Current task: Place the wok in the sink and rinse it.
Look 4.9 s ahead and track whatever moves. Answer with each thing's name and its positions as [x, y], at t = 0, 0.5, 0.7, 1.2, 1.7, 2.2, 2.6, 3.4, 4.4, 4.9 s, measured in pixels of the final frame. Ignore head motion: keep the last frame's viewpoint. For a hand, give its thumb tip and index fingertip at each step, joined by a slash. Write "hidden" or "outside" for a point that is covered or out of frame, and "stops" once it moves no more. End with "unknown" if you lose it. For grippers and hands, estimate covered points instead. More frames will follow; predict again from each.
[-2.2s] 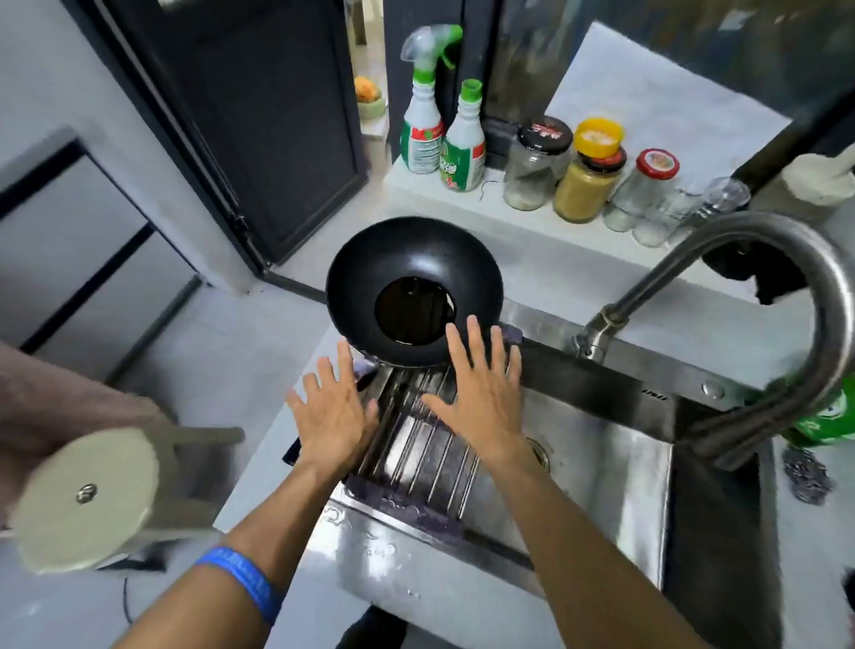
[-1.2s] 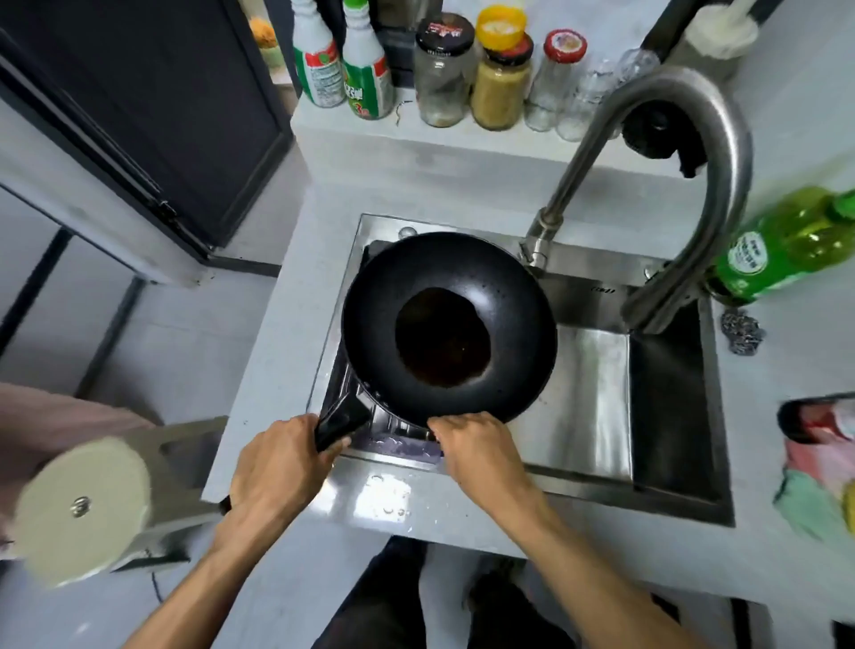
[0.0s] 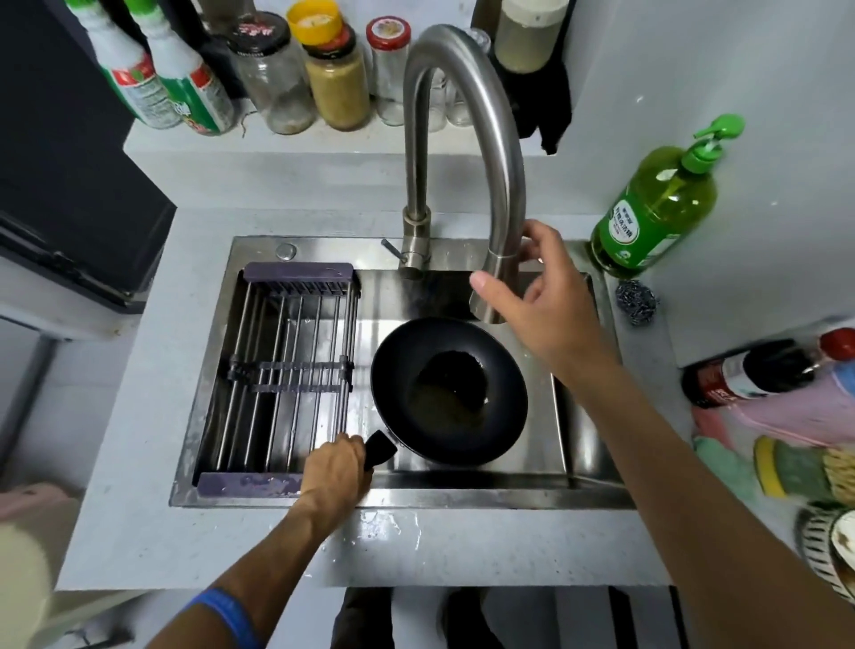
black wok with handle: [449, 391] [434, 387] [434, 387] [434, 387] [436, 398] [434, 396] [430, 396] [437, 396] [442, 394] [431, 392]
steel faucet spout with pull-out spray head: [496, 286] [495, 286] [494, 286] [496, 291] [493, 291] [474, 300] [472, 283] [471, 294] [532, 337] [469, 378]
left hand: [376, 457]/[356, 441] [422, 297]/[419, 261] [410, 273]/[401, 244] [403, 312]/[398, 263] [324, 505]/[328, 495] [334, 493]/[334, 491] [336, 494]/[358, 476] [337, 483]/[335, 477] stops
right hand: [475, 280]/[501, 247] [472, 273]/[484, 266] [472, 272]/[483, 266] [473, 275]/[484, 264] [472, 279]/[486, 281] [458, 290]/[459, 301] [457, 279]/[468, 305] [453, 288]/[464, 308] [507, 326]/[528, 353] [454, 365]/[463, 382]

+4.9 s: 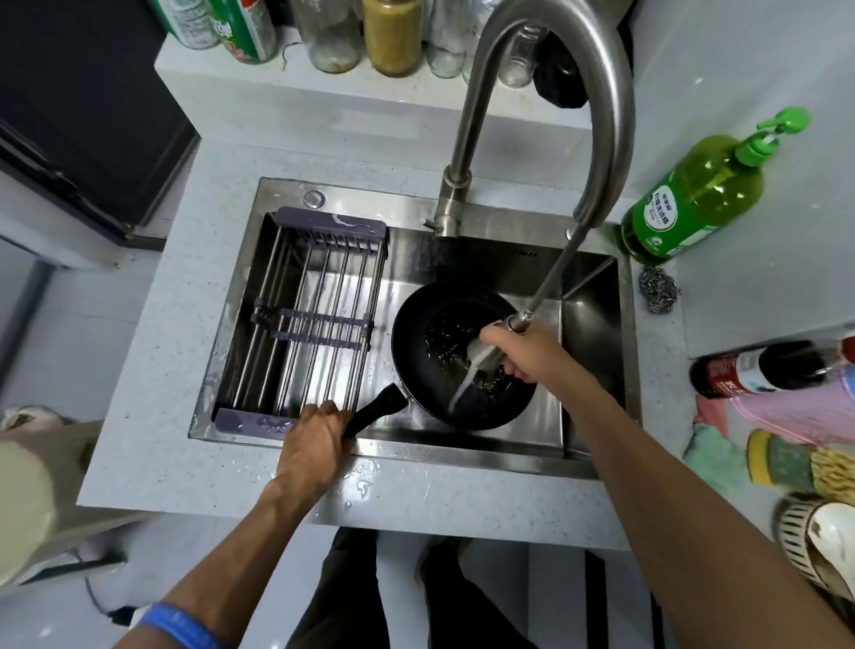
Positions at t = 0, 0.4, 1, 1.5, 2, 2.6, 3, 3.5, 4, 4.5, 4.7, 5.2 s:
steel faucet spout with pull-out spray head: [494, 345] [540, 317] [510, 333] [504, 332] [483, 297] [523, 274] [557, 298] [555, 343] [507, 353] [500, 303] [493, 324] [504, 333]
right hand: [483, 331]/[489, 348] [526, 313]/[538, 333] [494, 322]/[499, 338] [492, 325]/[493, 336] [471, 294]/[470, 290] [511, 278]/[515, 262] [544, 306]/[553, 312] [534, 333]/[549, 350] [488, 343]/[500, 356] [491, 294]/[491, 311] [483, 315]/[489, 335] [500, 322]/[510, 346]

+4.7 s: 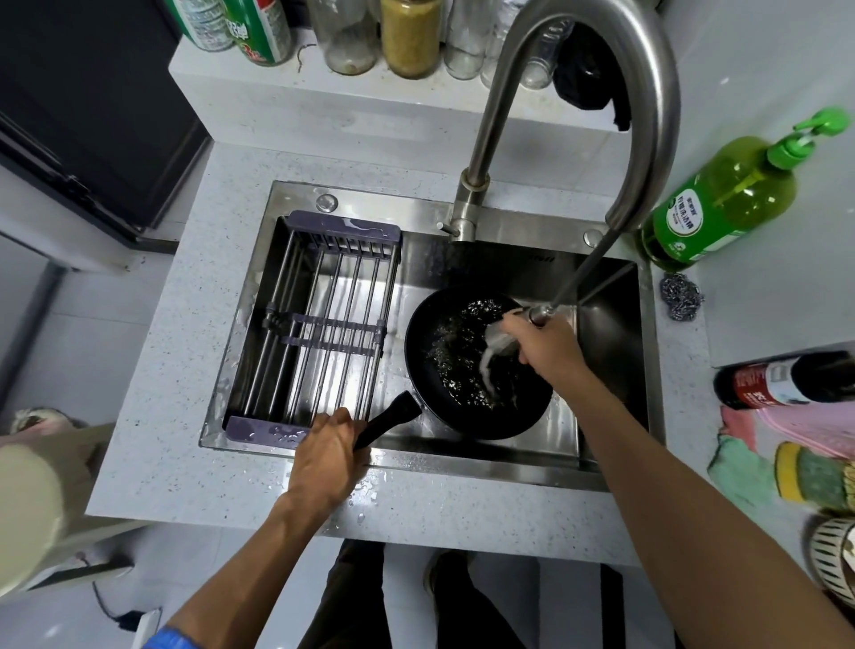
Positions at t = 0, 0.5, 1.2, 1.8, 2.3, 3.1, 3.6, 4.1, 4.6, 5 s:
black wok with handle: [477, 363] [479, 363] [484, 363] [488, 366] [536, 373] [553, 359] [517, 357] stops
steel faucet spout with pull-out spray head: [510, 331] [522, 340] [551, 265] [558, 263] [558, 263] [558, 263] [560, 265] [549, 271] [562, 279] [562, 277]
left hand: [366, 447]/[371, 432] [366, 442]/[371, 430] [368, 444]/[368, 434] [425, 441]/[401, 432] [459, 463]/[445, 473] [493, 485]/[476, 490] [441, 445]/[407, 444] [440, 443]/[410, 434] [435, 436]/[407, 422] [433, 435]/[404, 421]
right hand: [502, 322]/[508, 343] [520, 330]/[530, 354] [543, 238]/[558, 260] [529, 424]/[528, 424] [602, 385]/[604, 397] [634, 356]/[645, 368] [562, 228]/[577, 233] [536, 272]/[548, 288] [552, 270]/[557, 288] [552, 270]/[550, 277]

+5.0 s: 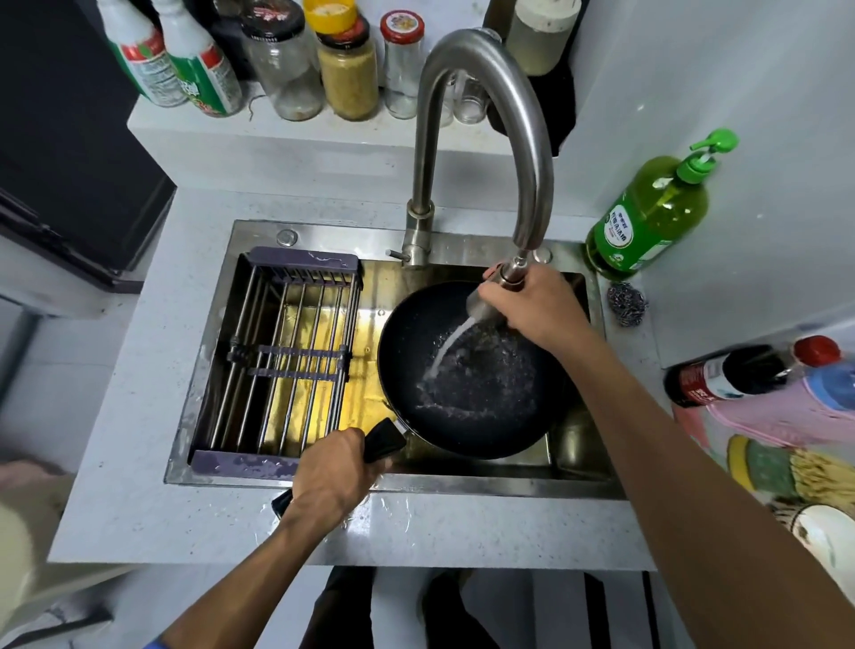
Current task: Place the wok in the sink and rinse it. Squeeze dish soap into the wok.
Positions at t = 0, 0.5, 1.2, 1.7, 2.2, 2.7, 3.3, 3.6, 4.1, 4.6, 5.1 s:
black wok with handle: [473, 369] [445, 372] [416, 371] [426, 372] [443, 387] [478, 407] [502, 368] [558, 313] [645, 205] [634, 202] [628, 201]
steel faucet spout with pull-out spray head: [494, 294] [519, 275] [519, 275] [519, 275] [376, 285] [294, 241] stops
left hand: [391, 454]/[364, 442] [368, 454]/[340, 444] [338, 432]/[317, 422] [347, 441]/[321, 433] [365, 467]/[337, 458] [412, 503]/[392, 510] [423, 488]/[403, 501] [431, 411]/[413, 403] [492, 271]/[468, 249] [465, 248]/[455, 237] [463, 254]/[446, 239]
right hand: [482, 289]/[483, 295] [443, 359]/[446, 353] [389, 249]/[392, 259] [452, 336]/[448, 333] [407, 278]/[385, 228] [473, 309]/[453, 303] [576, 344]/[596, 313] [646, 385]/[644, 342] [771, 216]/[791, 196] [722, 122]/[701, 138] [710, 133]/[693, 148]

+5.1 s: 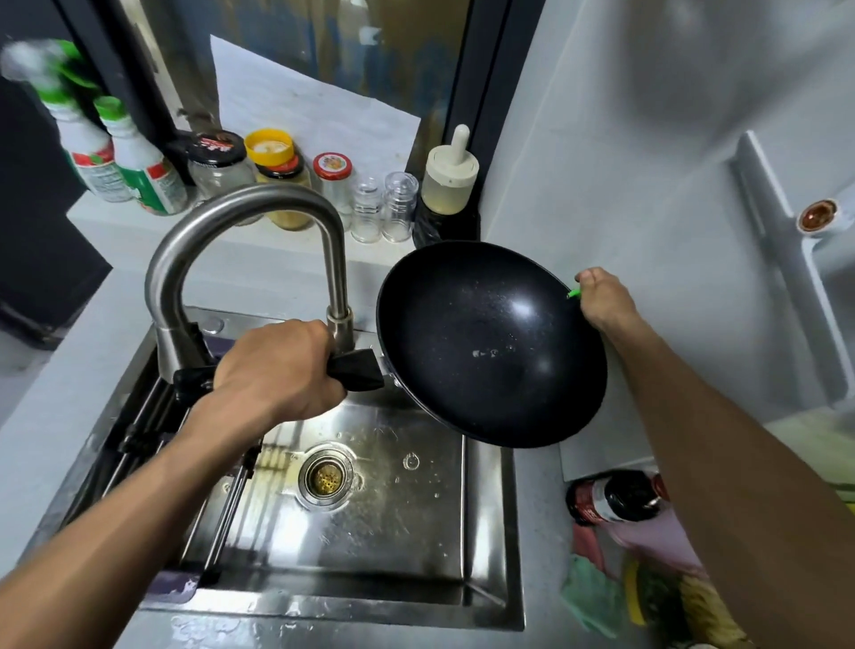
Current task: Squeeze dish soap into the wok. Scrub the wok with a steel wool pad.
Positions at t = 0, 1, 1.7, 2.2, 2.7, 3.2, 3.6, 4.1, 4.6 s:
black wok with handle: [490, 344] [494, 359] [487, 365] [468, 341] [466, 357] [398, 445] [340, 494] [334, 482] [352, 476]
steel faucet spout with pull-out spray head: [182, 352] [182, 352] [182, 352] [182, 352] [182, 352] [182, 352] [182, 352] [267, 408] [409, 386]
left hand: [338, 380]/[327, 363] [347, 390]/[337, 375] [334, 400]/[321, 389] [327, 400]/[305, 391] [329, 420]/[309, 410] [271, 555]/[247, 555] [248, 590]/[230, 580] [249, 564]/[234, 563] [272, 559]/[255, 547]
right hand: [585, 279]/[578, 286] [585, 277]/[576, 285] [585, 276]/[576, 283] [586, 274]/[577, 281] [586, 276]/[577, 283] [519, 355]/[518, 345] [185, 349]/[238, 302] [237, 341]/[239, 347] [403, 330]/[398, 329]

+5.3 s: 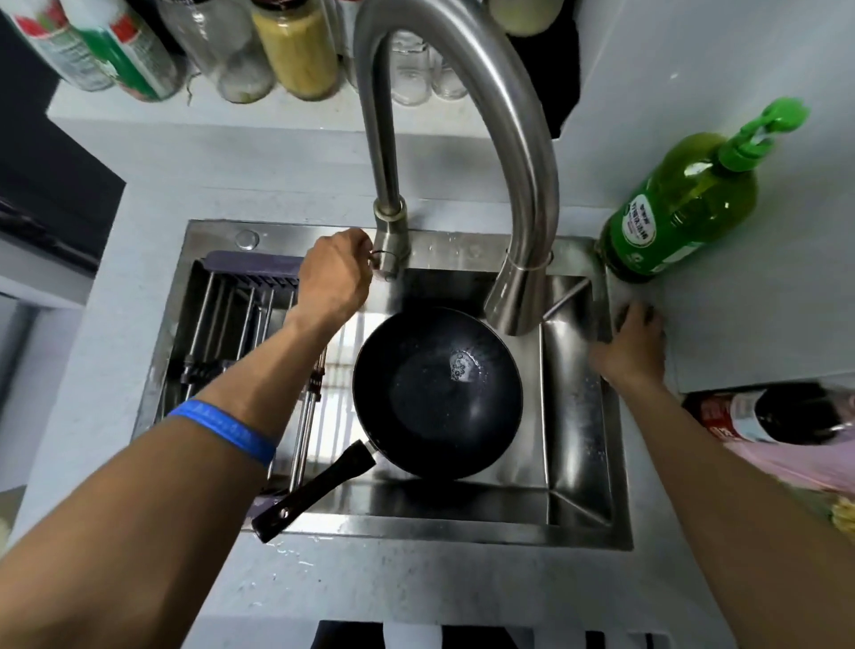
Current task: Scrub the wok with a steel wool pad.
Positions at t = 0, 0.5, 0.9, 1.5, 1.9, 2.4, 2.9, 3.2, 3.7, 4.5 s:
steel wool pad: [633, 318] [605, 336] [558, 393] [500, 427] [463, 395] [421, 367] [442, 404] [438, 410] [438, 358] [413, 405]
left hand: [363, 245]/[364, 261] [364, 253]/[363, 262] [411, 292]/[430, 241] [417, 406]/[404, 355] [362, 464]/[349, 444] [351, 450]/[349, 438] stops
right hand: [597, 350]/[622, 316] [597, 353]/[607, 332] [542, 409]/[553, 380] [488, 434]/[493, 408] [435, 426]/[448, 405] [405, 390]/[415, 366] [405, 416]/[413, 393] [407, 426]/[414, 405] [424, 388]/[430, 373] [400, 407]/[399, 392]

